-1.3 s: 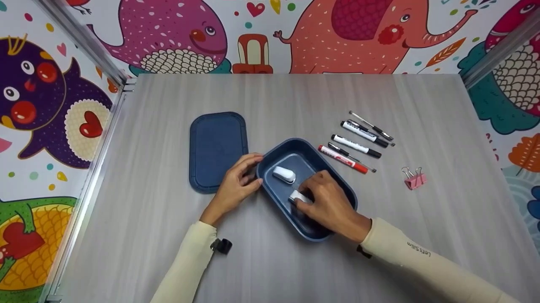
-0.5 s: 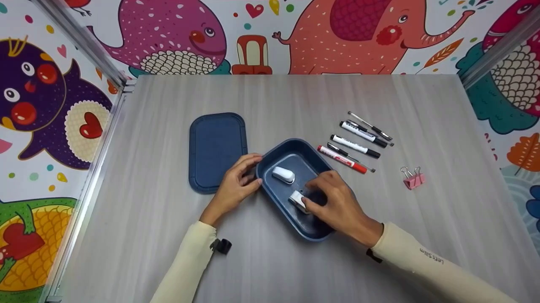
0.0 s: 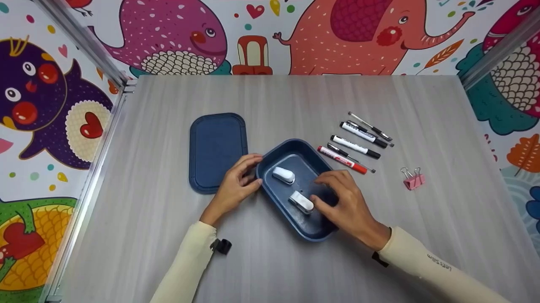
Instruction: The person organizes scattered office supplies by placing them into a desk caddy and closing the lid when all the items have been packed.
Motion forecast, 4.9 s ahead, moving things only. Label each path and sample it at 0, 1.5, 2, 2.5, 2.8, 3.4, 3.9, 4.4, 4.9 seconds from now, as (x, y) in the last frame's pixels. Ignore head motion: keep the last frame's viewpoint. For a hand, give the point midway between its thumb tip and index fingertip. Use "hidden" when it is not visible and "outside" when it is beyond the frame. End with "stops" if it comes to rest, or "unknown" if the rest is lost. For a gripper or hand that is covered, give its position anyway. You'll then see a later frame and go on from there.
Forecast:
right hand: (314, 194) (345, 184) (357, 183) (374, 184) (382, 184) (397, 183) (404, 184) (410, 188) (416, 189)

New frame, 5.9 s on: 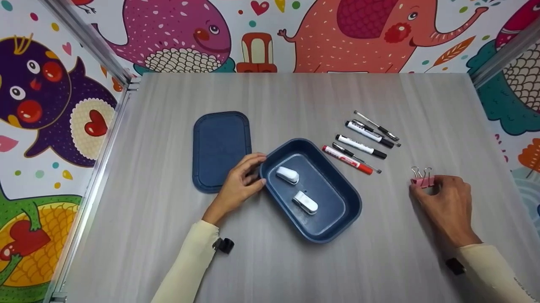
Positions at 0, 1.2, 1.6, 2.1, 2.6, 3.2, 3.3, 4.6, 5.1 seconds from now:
pink binder clip: (424, 181) (414, 180) (409, 180) (403, 179) (396, 178) (388, 177) (387, 177) (362, 178) (346, 181)
right hand: (423, 189) (413, 187) (409, 186) (403, 185) (394, 184) (387, 183) (386, 183) (362, 184) (347, 187)

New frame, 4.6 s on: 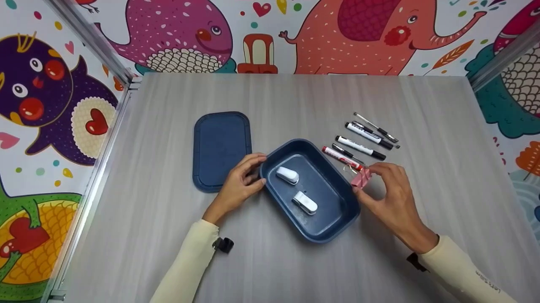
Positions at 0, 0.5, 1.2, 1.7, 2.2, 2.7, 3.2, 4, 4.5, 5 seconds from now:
pink binder clip: (361, 178) (346, 181) (329, 184) (321, 186) (310, 188) (301, 189) (300, 189) (287, 190) stops
right hand: (361, 185) (346, 187) (330, 190) (322, 191) (311, 194) (300, 194) (299, 194) (304, 193) (318, 189) (329, 186)

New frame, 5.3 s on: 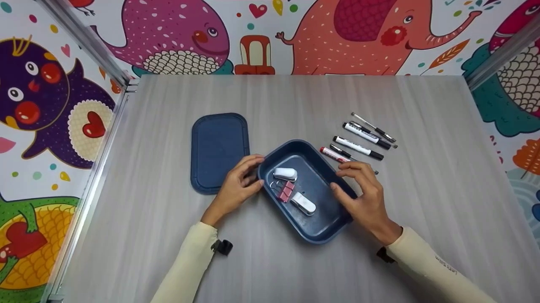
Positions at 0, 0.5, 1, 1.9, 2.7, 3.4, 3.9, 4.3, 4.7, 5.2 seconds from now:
right hand: (334, 183) (346, 176) (349, 174) (356, 174) stops

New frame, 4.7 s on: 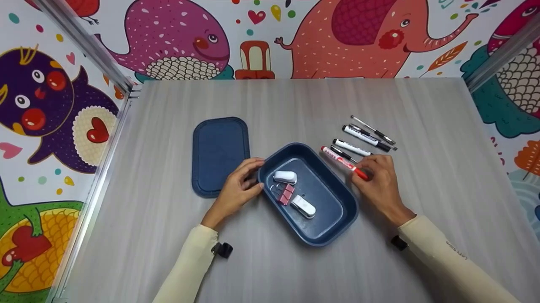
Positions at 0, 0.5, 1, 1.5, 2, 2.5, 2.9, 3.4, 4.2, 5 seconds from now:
red and white marker: (345, 163) (343, 163) (340, 165) (332, 169) (325, 174) (318, 176) (308, 178) (302, 180) (298, 181) (293, 186)
right hand: (357, 176) (354, 175) (351, 178) (343, 182) (336, 186) (328, 188) (319, 190) (314, 190) (309, 192) (309, 187)

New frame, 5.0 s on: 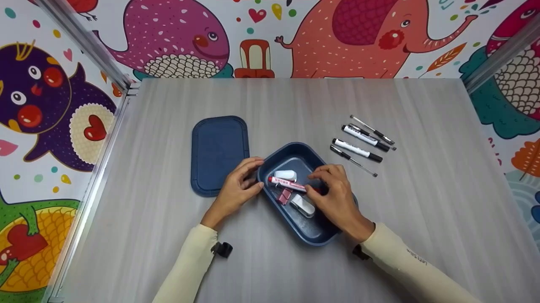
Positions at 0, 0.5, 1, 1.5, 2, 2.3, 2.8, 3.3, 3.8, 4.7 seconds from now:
right hand: (308, 187) (318, 180) (327, 179) (339, 176) (350, 173) (355, 171) (362, 169) (363, 171) (360, 173) (357, 175)

